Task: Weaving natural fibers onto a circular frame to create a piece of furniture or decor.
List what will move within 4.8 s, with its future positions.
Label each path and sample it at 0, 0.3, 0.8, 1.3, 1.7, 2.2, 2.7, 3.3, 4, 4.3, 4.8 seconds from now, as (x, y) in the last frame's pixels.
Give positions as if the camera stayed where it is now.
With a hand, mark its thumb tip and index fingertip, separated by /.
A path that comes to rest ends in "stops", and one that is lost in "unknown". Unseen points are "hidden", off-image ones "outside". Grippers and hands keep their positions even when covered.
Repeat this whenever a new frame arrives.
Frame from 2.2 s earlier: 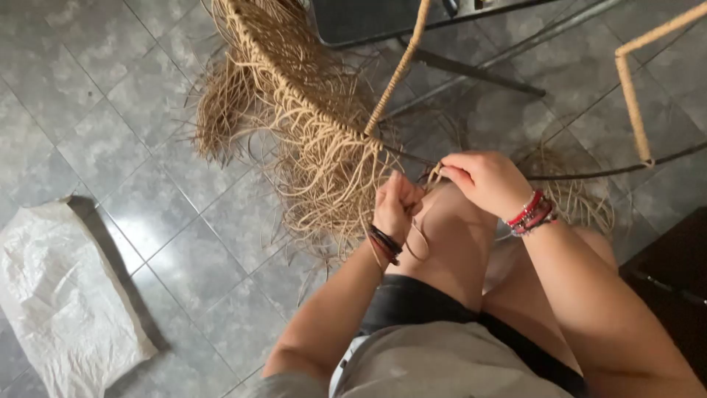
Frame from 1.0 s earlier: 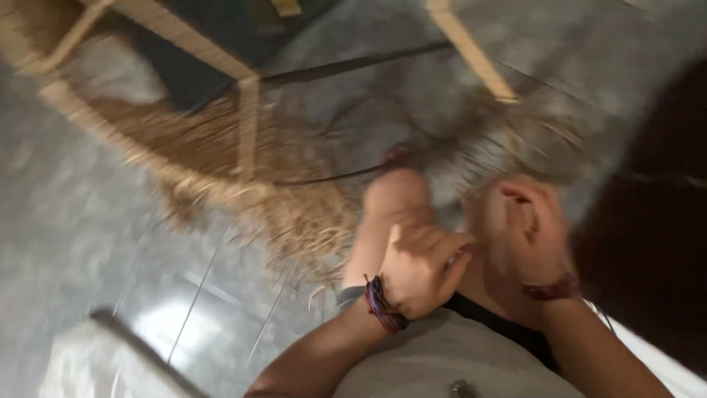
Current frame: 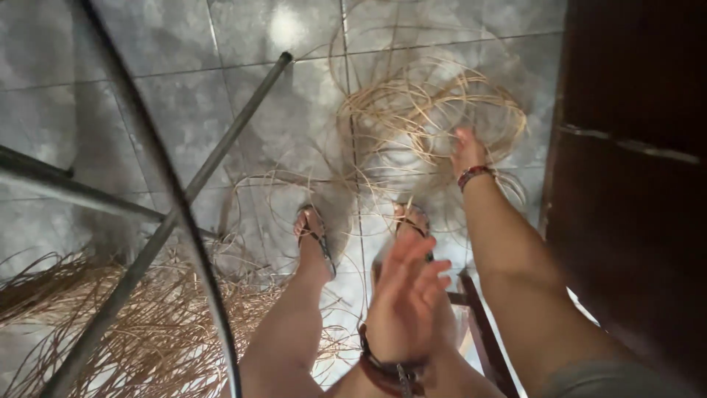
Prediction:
tan fiber strand: hidden (451, 124) (477, 190) outside outside outside outside outside outside outside outside
left hand: (407, 262)/(413, 236) (422, 265)/(435, 239) (445, 263)/(458, 249) (564, 354)/(545, 318) outside/(593, 396) outside outside (524, 291)/(539, 310) outside outside outside
right hand: (461, 130)/(455, 128) (460, 109)/(448, 118) (489, 187)/(477, 190) outside outside outside outside outside outside outside outside

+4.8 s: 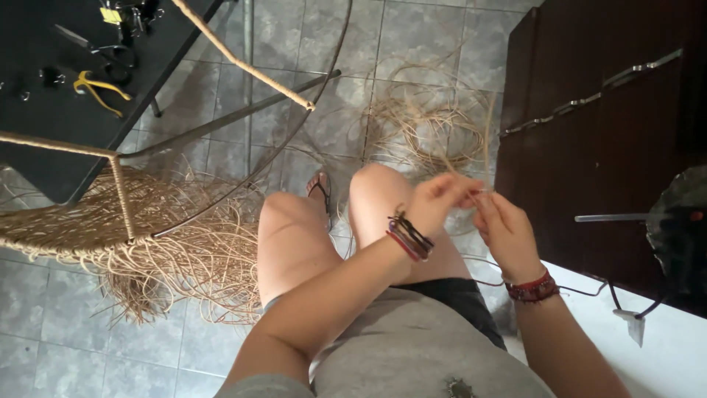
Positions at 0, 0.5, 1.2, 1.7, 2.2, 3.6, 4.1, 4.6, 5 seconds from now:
tan fiber strand: (484, 197) (457, 208) (419, 220) (387, 237) (324, 231) (300, 261) (270, 253) (240, 235) (190, 204)
left hand: (474, 183)/(475, 181) (467, 211)/(472, 226) (388, 169)/(416, 157) (365, 250)/(358, 261) (247, 270)/(250, 257) (312, 276)/(278, 248) (232, 281)/(230, 283) (221, 280)/(186, 259) (261, 216)/(212, 196)
right hand: (485, 196)/(472, 215) (459, 189)/(436, 193) (439, 247)/(420, 262) (425, 255)/(442, 280) (391, 219)/(403, 237) (307, 261)/(315, 259) (326, 231)/(331, 234) (260, 213)/(255, 217) (218, 187)/(215, 186)

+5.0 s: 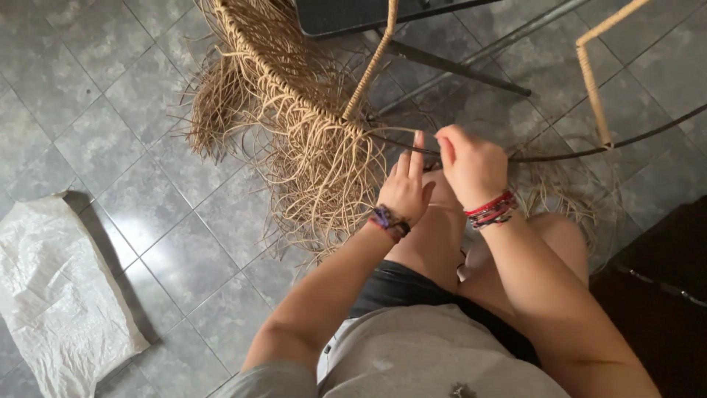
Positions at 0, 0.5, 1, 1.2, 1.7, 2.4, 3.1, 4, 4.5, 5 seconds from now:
tan fiber strand: (403, 132) (445, 181) (452, 178) (444, 164) (437, 185) (438, 194) (430, 195) (418, 184) (417, 195) (415, 174)
left hand: (431, 185)/(420, 138) (445, 226)/(442, 221) (458, 149)/(451, 146) (449, 197)/(442, 184) (431, 205)/(432, 208) (440, 229)/(447, 237) (432, 215)/(437, 216) (424, 216)/(419, 206) (383, 244)/(376, 239) (430, 160)/(425, 160)
right hand: (443, 140)/(442, 136) (448, 209)/(442, 196) (464, 183)/(459, 174) (468, 183)/(461, 181) (442, 193)/(442, 190) (450, 190)/(450, 187) (441, 189)/(438, 187) (430, 186)/(427, 183) (427, 188)/(421, 185) (441, 177)/(437, 178)

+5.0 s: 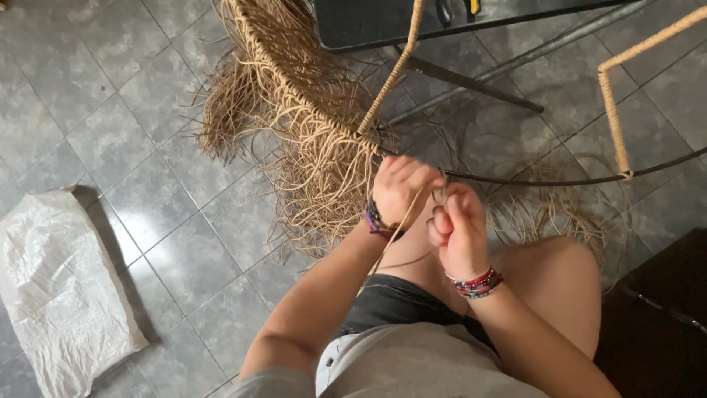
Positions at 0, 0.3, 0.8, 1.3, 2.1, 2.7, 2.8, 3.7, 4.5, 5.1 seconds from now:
tan fiber strand: (425, 193) (441, 175) (439, 187) (429, 198) (394, 181) (392, 203) hidden hidden hidden hidden
tan fiber strand: hidden hidden hidden hidden hidden hidden hidden hidden (628, 241) (636, 326)
left hand: (443, 180)/(436, 180) (446, 130)/(440, 140) (403, 82)/(409, 113) (403, 146)/(410, 187) (413, 210)/(413, 211) (384, 237)/(391, 221) (406, 245)/(411, 230) (649, 222)/(645, 216) (605, 230)/(595, 240) (676, 264)/(687, 290)
right hand: (452, 197)/(448, 198) (452, 201)/(447, 203) (440, 206)/(439, 239) (417, 231)/(415, 260) (399, 169)/(400, 154) (432, 199)/(436, 169) (465, 222)/(471, 194) (579, 263)/(575, 262) (643, 245)/(634, 248) (632, 376)/(609, 378)

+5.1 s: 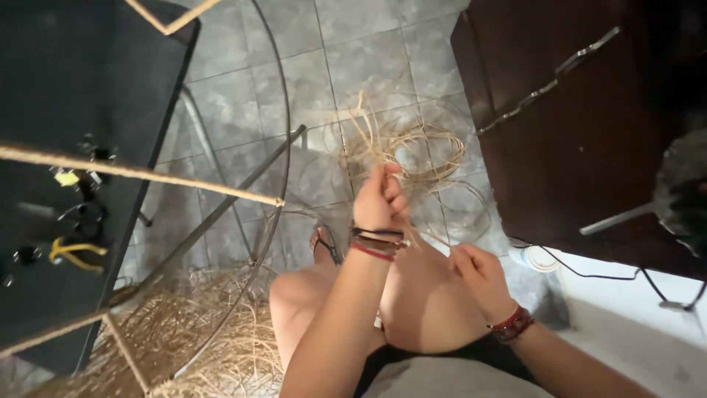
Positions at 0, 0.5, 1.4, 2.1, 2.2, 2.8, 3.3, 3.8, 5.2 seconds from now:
tan fiber strand: (414, 221) (479, 238) (478, 308) (474, 279) (464, 268) (451, 277) (466, 257) (405, 303) (330, 303)
left hand: (378, 167)/(401, 170) (477, 272)/(479, 258) (389, 232)/(408, 240) (433, 225)/(439, 242) (413, 206)/(425, 223) (373, 225)/(392, 245) (443, 306)/(464, 297) (354, 294)/(369, 291) (296, 396)/(280, 364)
right hand: (454, 246)/(450, 264) (468, 200)/(464, 219) (472, 202)/(466, 222) (475, 260)/(486, 271) (476, 284)/(497, 294) (464, 274)/(476, 286) (436, 209)/(417, 219) (430, 280)/(411, 283) (393, 271)/(405, 269)

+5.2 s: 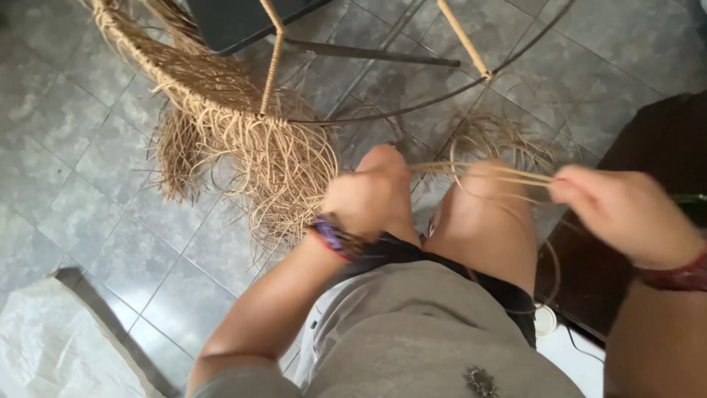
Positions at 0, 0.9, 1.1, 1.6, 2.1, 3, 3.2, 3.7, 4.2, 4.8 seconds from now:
tan fiber strand: (486, 174) (434, 207) (419, 195) (416, 200) (407, 196) (345, 157) (329, 137) (332, 117) (337, 132) (348, 125)
left hand: (396, 210)/(402, 180) (421, 232)/(400, 173) (377, 216)/(382, 216) (396, 216)/(389, 216) (400, 204)/(391, 191) (323, 177)/(316, 156) (349, 165)/(347, 149) (374, 177)/(338, 130) (365, 156)/(352, 134) (333, 211)/(328, 190)
right hand: (556, 194)/(558, 203) (455, 206)/(451, 202) (460, 194)/(473, 198) (439, 195)/(442, 193) (424, 199)/(418, 193) (390, 129)/(382, 136) (373, 115)/(367, 120) (372, 94)/(364, 86) (370, 110)/(373, 114) (414, 85)/(406, 88)

